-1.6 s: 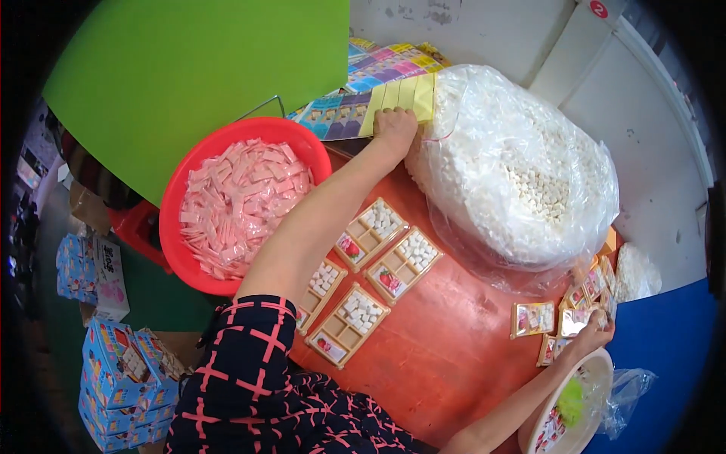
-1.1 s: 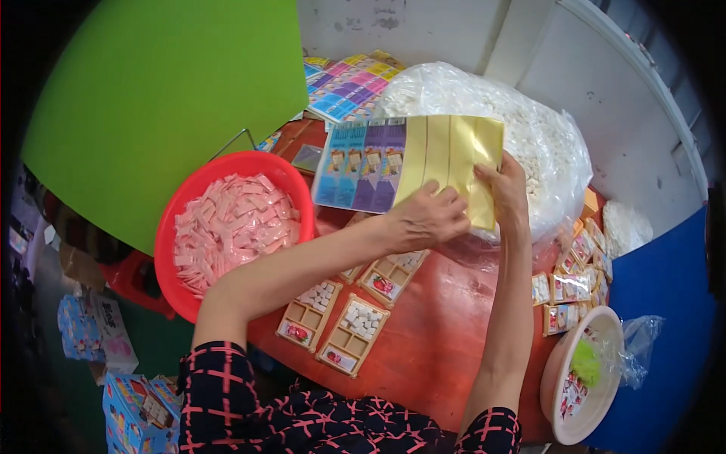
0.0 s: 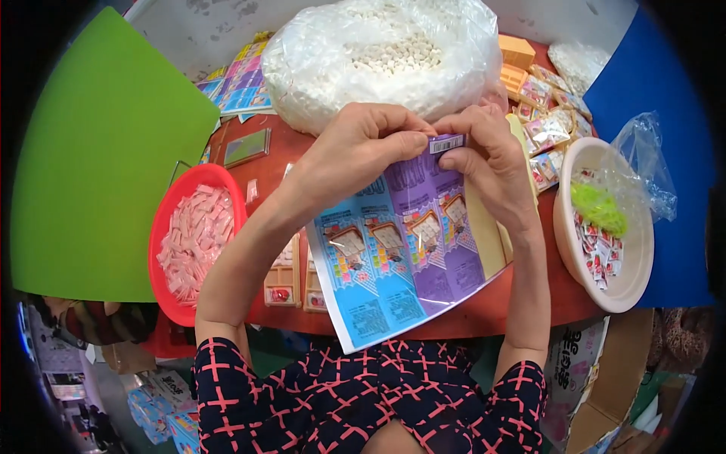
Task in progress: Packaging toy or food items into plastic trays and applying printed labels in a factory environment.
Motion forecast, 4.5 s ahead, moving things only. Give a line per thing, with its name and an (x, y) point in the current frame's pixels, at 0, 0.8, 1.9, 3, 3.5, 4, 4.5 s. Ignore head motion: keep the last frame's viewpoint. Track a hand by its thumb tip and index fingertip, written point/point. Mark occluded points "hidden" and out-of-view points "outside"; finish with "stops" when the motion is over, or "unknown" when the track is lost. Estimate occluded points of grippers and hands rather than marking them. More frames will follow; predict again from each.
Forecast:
sheet of labels with yellow backing: (420, 241) (408, 249) (422, 262) (253, 140) stops
purple label strip: (456, 218) (443, 221) (465, 235) (485, 236) (484, 274) (482, 278) (489, 276)
purple label strip: (424, 233) (414, 240) (441, 251) (249, 150) hidden hidden hidden
blue label strip: (388, 247) (381, 254) (406, 265) (248, 161) hidden hidden hidden
beige tray of white candies: (308, 190) (308, 190) (308, 190) (340, 193) (466, 243) stops
left hand: (427, 140)/(432, 143) (413, 170)/(419, 154) (433, 160)/(429, 157) (346, 209)/(340, 185) (424, 258)/(442, 222) (433, 271)/(420, 225) (431, 277)/(440, 257)
right hand: (443, 161)/(441, 124) (445, 164)/(444, 158) (470, 182)/(460, 167) (543, 239)/(540, 236) (544, 273)/(541, 274) (538, 276)/(534, 276) (544, 256)/(535, 254)

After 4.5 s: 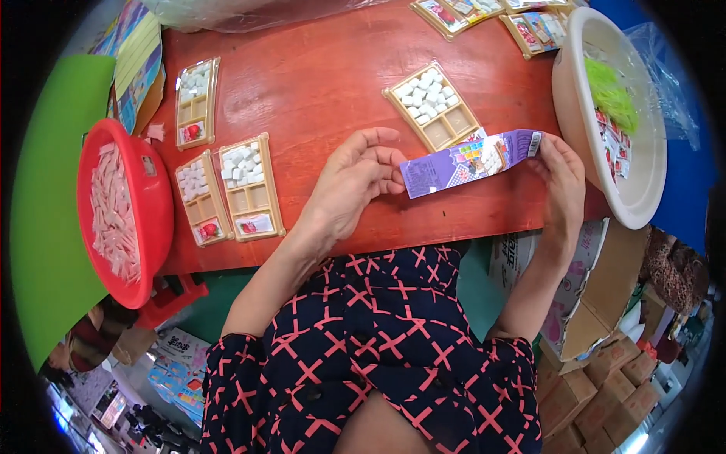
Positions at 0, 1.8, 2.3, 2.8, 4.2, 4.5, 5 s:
purple label strip: (471, 161) (454, 238) (472, 241) (435, 220) hidden hidden (519, 25)
purple label strip: (133, 82) (133, 82) (133, 82) (133, 82) (133, 82) (133, 82) (146, 70)
blue label strip: (132, 94) (132, 94) (132, 94) (132, 94) (132, 94) (132, 94) (156, 79)
beige tray of white candies: (438, 111) (456, 224) (489, 221) (432, 252) (535, 18) (516, 20) (516, 20)
beige tray of white candies: (251, 187) (251, 187) (251, 187) (251, 187) (271, 167) (342, 128) (344, 125)
left hand: (387, 167)/(397, 137) (429, 217)/(423, 181) (449, 226)/(448, 216) (419, 239)/(428, 228) (274, 194)/(249, 167) (333, 161)/(313, 129) (109, 98)/(102, 99)
right hand: (544, 139)/(530, 134) (476, 238)/(491, 260) (490, 243)/(508, 272) (480, 248)/(478, 236) (543, 16)/(564, 1) (451, 39)/(439, 6) unknown

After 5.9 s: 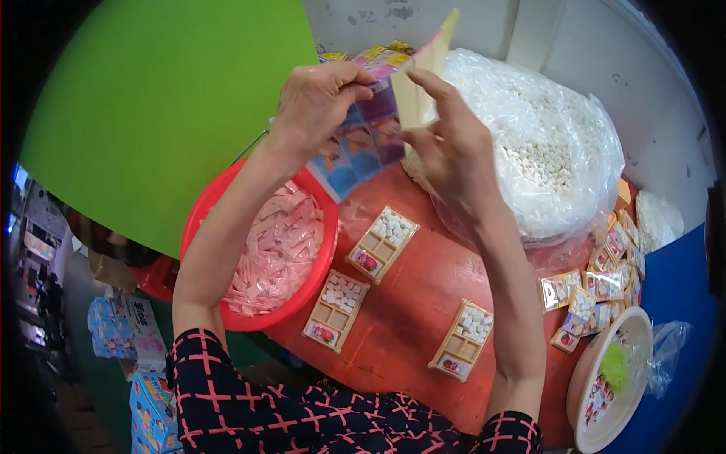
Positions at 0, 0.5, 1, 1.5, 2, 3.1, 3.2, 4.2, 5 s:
sheet of labels with yellow backing: (380, 113) (408, 185) (415, 227) (425, 246) (426, 258) (342, 128) (329, 118) (423, 229) (423, 229)
purple label strip: (383, 123) (429, 190) (437, 234) (452, 240) (464, 237) (556, 272) (529, 335) (515, 392) (494, 390)
blue label strip: (360, 142) (395, 208) (403, 242) (414, 251) (425, 258) (327, 106) (316, 108) hidden hidden
beige tray of white candies: (463, 339) (463, 339) (463, 339) (463, 339) (463, 339) (463, 339) (463, 339) (462, 337) (477, 346)
left hand: (361, 92)/(364, 80) (401, 152)/(408, 134) (422, 175)/(420, 164) (436, 202)/(433, 191) (442, 187)/(435, 178) (292, 73)/(284, 67) (291, 84)/(278, 81) (453, 349)/(464, 304) (460, 353)/(459, 329)
right hand: (424, 128)/(417, 92) (443, 162)/(438, 143) (456, 183)/(448, 170) (471, 202)/(465, 188) (480, 207)/(465, 173) (589, 328)/(587, 322) (574, 364)/(570, 358) (554, 413)/(553, 409) (546, 401)/(544, 399)

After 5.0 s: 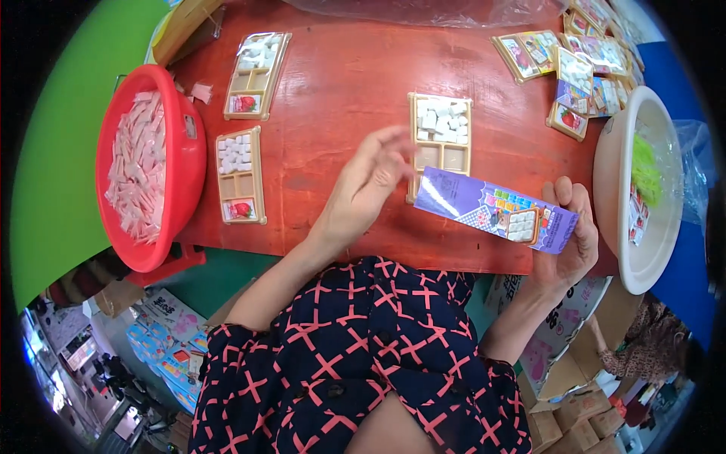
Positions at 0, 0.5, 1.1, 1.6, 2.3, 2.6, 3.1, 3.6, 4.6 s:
purple label strip: (496, 211) (448, 166) (448, 190) (461, 260) (471, 246) (462, 249) (447, 231) (436, 213) hidden
beige tray of white candies: (440, 148) (440, 148) (451, 179) (471, 255) (488, 230) (474, 225) (449, 251) (434, 232) (594, 76)
beige tray of white candies: (256, 75) (256, 75) (256, 75) (256, 75) (256, 75) (256, 75) (256, 75) (256, 75) (336, 69)
left hand: (407, 161)/(403, 131) (413, 158)/(387, 125) (419, 181)/(401, 135) (446, 247)/(455, 206) (456, 242)/(459, 227) (428, 228)/(435, 218) (428, 239)/(429, 232) (419, 214)/(415, 206) (343, 101)/(321, 78)
right hand: (583, 221)/(578, 218) (495, 160)/(513, 170) (483, 184)/(508, 205) (479, 274)/(480, 301) (495, 245)/(509, 275) (496, 260)/(514, 264) (466, 246)/(471, 232) (462, 229)/(452, 192) (602, 72)/(617, 70)

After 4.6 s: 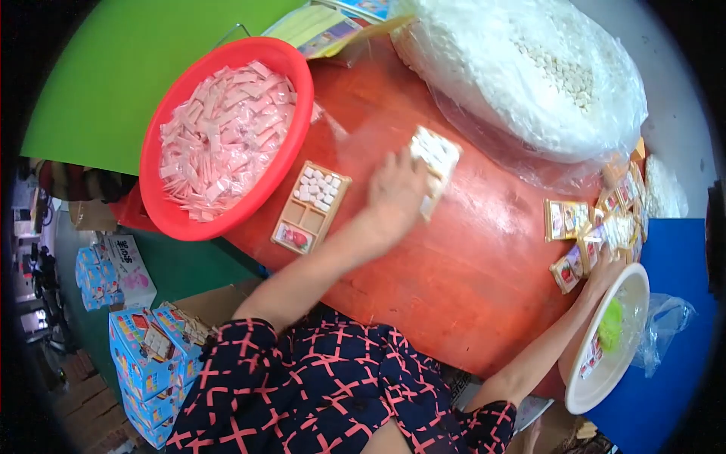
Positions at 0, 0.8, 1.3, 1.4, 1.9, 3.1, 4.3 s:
sheet of labels with yellow backing: (335, 31) (348, 53) (383, 55) (397, 53) (451, 57) (482, 30) (476, 52)
blue label strip: hidden hidden hidden hidden hidden (431, 45) (437, 85)
beige tray of white candies: (596, 244) (581, 250) stops
beige tray of white candies: (428, 170) (444, 198) stops
left hand: (414, 194)/(408, 166) (372, 87)/(375, 83) (372, 81)/(368, 67) (378, 80)/(374, 66) (392, 58)/(391, 48) (395, 33)/(384, 20) (413, 51)/(406, 35)
right hand: (603, 241)/(615, 242) (437, 101)/(441, 60) (472, 72)/(467, 71) (497, 69)/(492, 67) (548, 81)/(565, 71) (481, 44)/(492, 6) (446, 50)/(431, 35)

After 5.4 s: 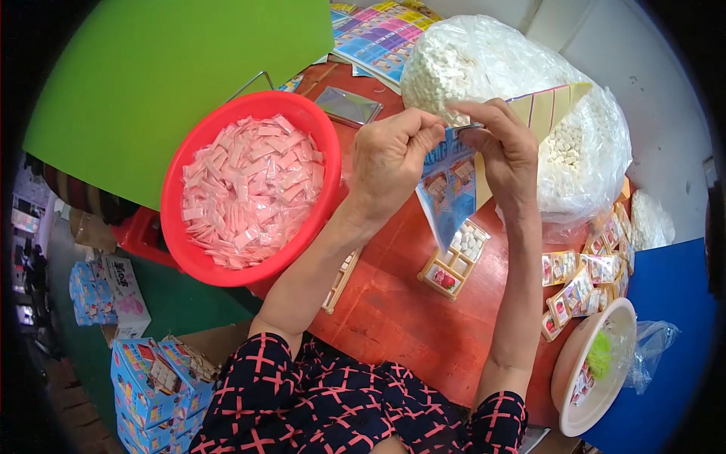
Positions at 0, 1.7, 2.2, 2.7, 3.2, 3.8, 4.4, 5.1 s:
sheet of labels with yellow backing: (493, 148) (499, 153) (311, 53) (337, 69) stops
blue label strip: (462, 177) (466, 193) (581, 202) (529, 313) (502, 327) (461, 345) (463, 328) (445, 389)
beige tray of white candies: (455, 258) (455, 258) (455, 258) (458, 261) (461, 329) (470, 322) (470, 322) (459, 385)
left hand: (443, 133)/(440, 128) (443, 142)/(442, 142) (278, 41)/(255, 45) (460, 256)/(473, 230) (457, 343)/(478, 303) (448, 330)/(448, 302) (448, 306)/(447, 282) (444, 370)/(459, 354)
right hand: (466, 139)/(452, 119) (477, 165)/(462, 149) (617, 261)/(616, 253) (565, 345)/(564, 339) (544, 360)/(539, 357) (491, 365)/(498, 361) (479, 335)/(496, 341) (449, 402)/(451, 419)

